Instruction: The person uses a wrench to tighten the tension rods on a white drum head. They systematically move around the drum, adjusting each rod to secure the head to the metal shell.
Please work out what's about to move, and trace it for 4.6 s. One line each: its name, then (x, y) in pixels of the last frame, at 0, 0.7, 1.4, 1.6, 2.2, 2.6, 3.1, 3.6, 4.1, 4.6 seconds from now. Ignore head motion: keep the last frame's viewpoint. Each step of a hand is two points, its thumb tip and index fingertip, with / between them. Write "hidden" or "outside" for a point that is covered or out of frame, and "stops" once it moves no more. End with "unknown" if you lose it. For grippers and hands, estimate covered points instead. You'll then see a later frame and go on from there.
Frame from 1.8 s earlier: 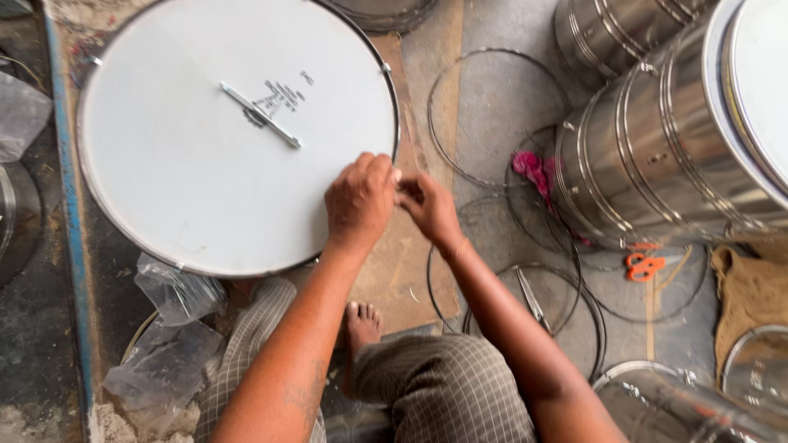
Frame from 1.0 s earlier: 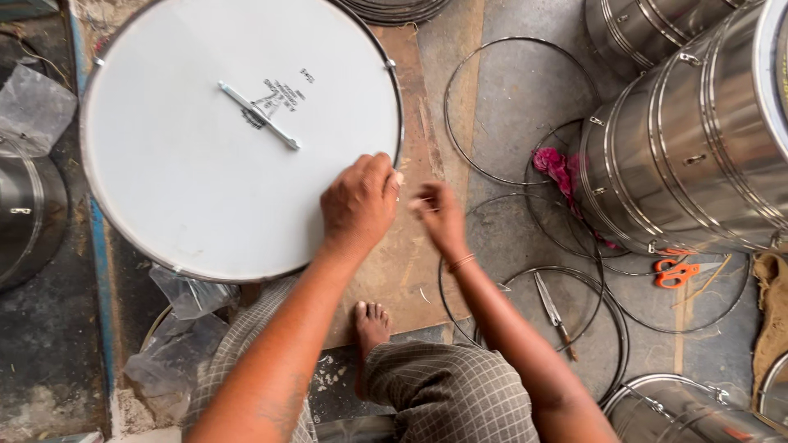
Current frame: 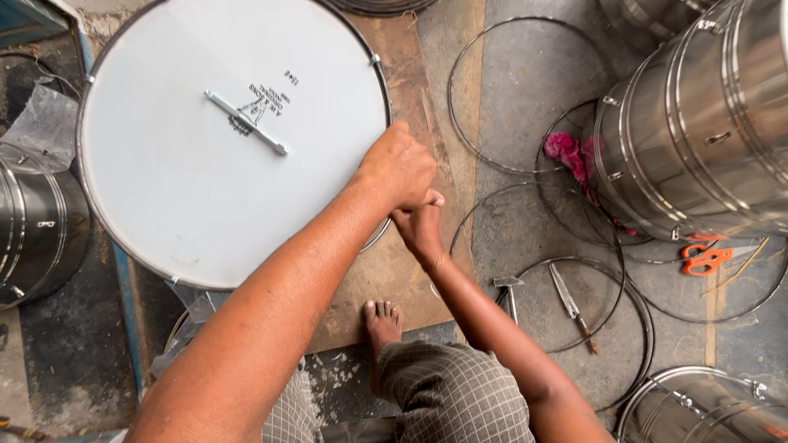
steel drum with white head: (234, 135) (238, 137) (234, 140) (222, 146) (192, 178) (192, 178) (192, 178) (192, 178) (192, 178) (266, 144)
hooked metal tension rod: (245, 123) (245, 123) (245, 123) (245, 123) (262, 146) (226, 206) (202, 190) (201, 191) (221, 198) (361, 224)
left hand: (436, 211)/(394, 188) (441, 208)/(400, 185) (444, 211)/(407, 187) (455, 194)/(432, 163) (280, 209)/(271, 208) (277, 195)/(278, 200) (250, 185)/(244, 191) (247, 184)/(244, 190) (268, 199)/(267, 202) (136, 144)/(116, 141)
right hand: (390, 210)/(397, 209) (403, 203)/(407, 201) (415, 198)/(415, 189) (408, 198)/(407, 186) (303, 161)/(309, 155) (290, 227)/(290, 219) (293, 228)/(284, 207) (308, 232)/(282, 225) (274, 231)/(273, 196) (357, 240)/(368, 238)

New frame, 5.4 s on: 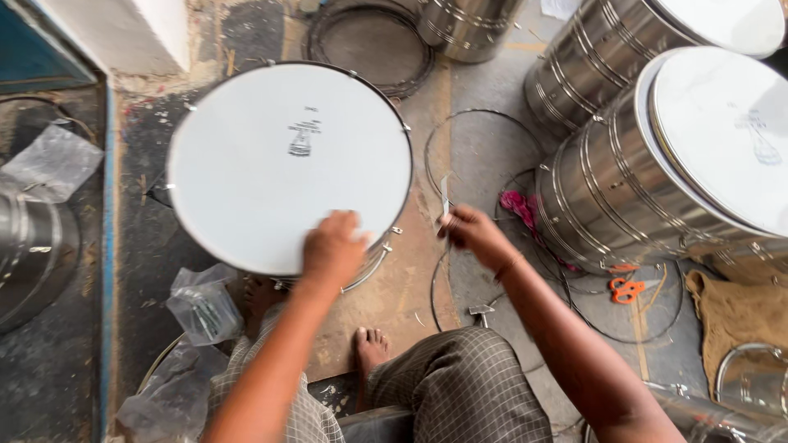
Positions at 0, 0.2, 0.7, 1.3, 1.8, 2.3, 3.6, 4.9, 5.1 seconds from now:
steel drum with white head: (291, 170) (299, 167) (310, 162) (312, 162) (312, 159) (319, 161) stops
hooked metal tension rod: (446, 212) (432, 259) (412, 265) (408, 267) (406, 238) (411, 229) hidden hidden hidden
left hand: (366, 236)/(353, 226) (406, 231)/(390, 220) (412, 224)/(394, 218) (412, 222)/(396, 217) (414, 222)/(395, 217) (414, 225)/(396, 221) (438, 197)/(437, 168) (437, 228)/(423, 223) (435, 230)/(422, 223)
right hand: (442, 217)/(442, 227) (427, 268)/(432, 270) (409, 269)/(413, 273) (405, 276)/(413, 277) (405, 247)/(407, 240) (413, 227)/(418, 223) (433, 219)/(433, 208) (405, 243)/(409, 242) (409, 239)/(410, 240)

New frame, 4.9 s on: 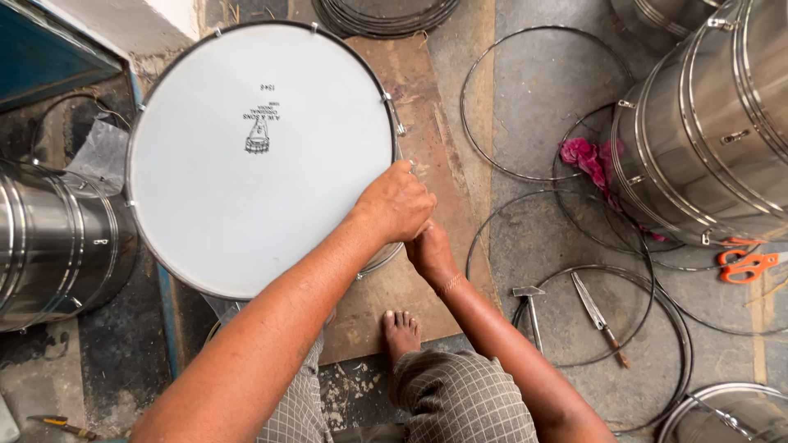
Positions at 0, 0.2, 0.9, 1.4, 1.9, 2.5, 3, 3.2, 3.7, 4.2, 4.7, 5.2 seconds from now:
steel drum with white head: (262, 160) (266, 161) (267, 157) (268, 161) (307, 147) (301, 149) (308, 148) (325, 136) (354, 114) (262, 138) (258, 137) (266, 146)
left hand: (422, 223)/(405, 217) (420, 226)/(404, 217) (431, 238)/(405, 216) (442, 218)/(432, 192) (199, 167)/(187, 167) (183, 214)/(183, 226) (190, 214)/(194, 224) (218, 217)/(209, 217) (200, 126)/(188, 120) (255, 256)/(244, 264) (452, 222)/(444, 161) (449, 217)/(432, 171)
right hand: (403, 231)/(407, 230) (406, 227)/(407, 228) (410, 229)/(412, 228) (409, 254)/(408, 227) (371, 228)/(383, 235) (412, 203)/(419, 204) (415, 196)/(423, 196) (432, 159)/(439, 156) (477, 78)/(481, 72) (390, 46)/(393, 43) (393, 228)/(404, 207) (389, 230)/(400, 212)

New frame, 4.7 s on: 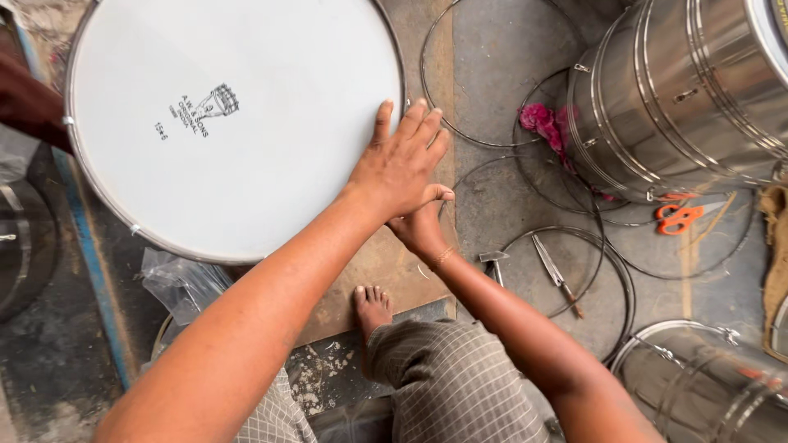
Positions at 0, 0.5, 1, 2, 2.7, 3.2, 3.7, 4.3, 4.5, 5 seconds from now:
steel drum with white head: (236, 111) (248, 120) (253, 114) (259, 114) (265, 121) (265, 121) (265, 121) (265, 121) (265, 121) (290, 94)
hooked metal tension rod: hidden hidden hidden hidden hidden hidden hidden (178, 208) (285, 179) (453, 118)
left hand: (452, 197)/(443, 135) (449, 192)/(430, 145) (451, 192)/(431, 147) (458, 188)/(434, 148) (151, 241)/(146, 246) (220, 262)/(213, 265) (214, 260)/(210, 263) (190, 205)/(190, 205) (287, 156)/(285, 162) (419, 119)/(402, 87)
right hand: (383, 208)/(394, 186) (379, 211)/(389, 191) (383, 218)/(394, 198) (394, 201)/(396, 173) (470, 306)/(474, 288) (447, 323)/(457, 297) (391, 346)/(388, 314) (231, 295)/(239, 248) (315, 216)/(312, 194) (438, 124)/(447, 137)

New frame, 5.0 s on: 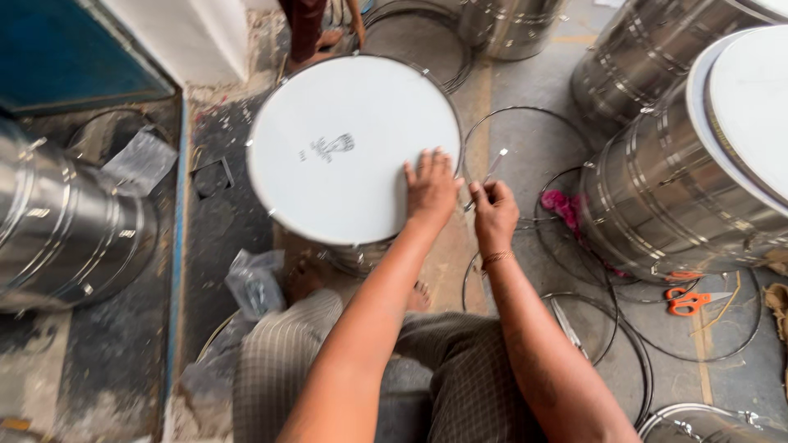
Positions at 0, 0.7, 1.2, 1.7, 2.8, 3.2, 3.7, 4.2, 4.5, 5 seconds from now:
steel drum with white head: (355, 154) (354, 185) (354, 185) (354, 185) (354, 185) (349, 177) (330, 175) stops
hooked metal tension rod: (486, 178) (423, 190) (358, 182) (357, 182) (374, 192) (446, 146) (472, 264) (455, 249) (454, 254) (442, 253)
left hand: (458, 179)/(445, 154) (391, 244)/(380, 242) (358, 173)/(360, 177) (363, 168)/(360, 179) (382, 181)/(377, 190) (430, 234)/(414, 204) (433, 242)/(444, 206) stops
right hand: (474, 182)/(481, 193) (419, 202)/(416, 198) (389, 222)/(381, 193) (408, 225)/(397, 203) (393, 215)/(394, 196) (437, 163)/(443, 160) (472, 270)/(468, 264) (457, 258)/(452, 257) (457, 260)/(450, 259) (438, 261)/(444, 260)

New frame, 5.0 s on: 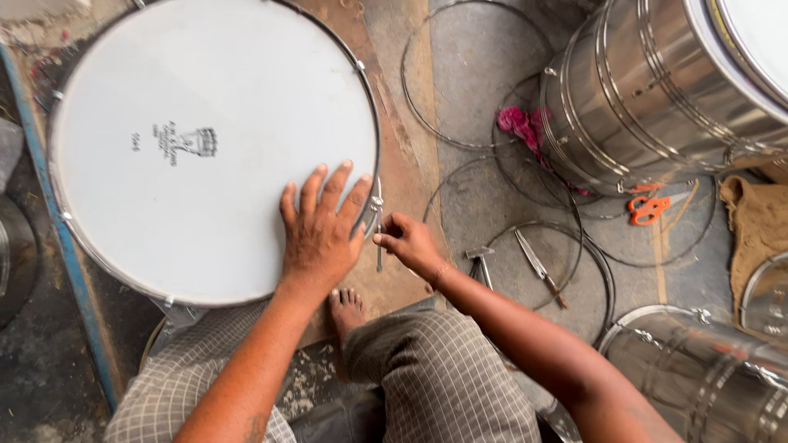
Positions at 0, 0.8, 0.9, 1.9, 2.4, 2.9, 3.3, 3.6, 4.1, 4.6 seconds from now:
steel drum with white head: (214, 148) (217, 149) (219, 152) (208, 151) (217, 149) (210, 161) (208, 169) (217, 170) (206, 159) (192, 153)
hooked metal tension rod: (379, 228) (381, 206) (381, 202) (373, 195) (372, 195) hidden hidden hidden hidden hidden
left hand: (363, 229)/(364, 179) (363, 228)/(366, 180) (363, 233)/(367, 181) (373, 222)/(360, 182) (372, 198)/(363, 189) (424, 179)/(412, 129) (408, 178)/(385, 156) (403, 179)/(386, 162) (403, 178)/(385, 161) (407, 182)/(391, 164)
right hand: (375, 240)/(382, 235) (386, 219)/(391, 214) (381, 202)/(384, 197) (379, 195)/(378, 188) (374, 198)/(372, 187) (363, 218)/(375, 200) (366, 224)/(371, 206) (364, 221)/(371, 203) (359, 213)/(364, 196) (360, 215)/(366, 198)

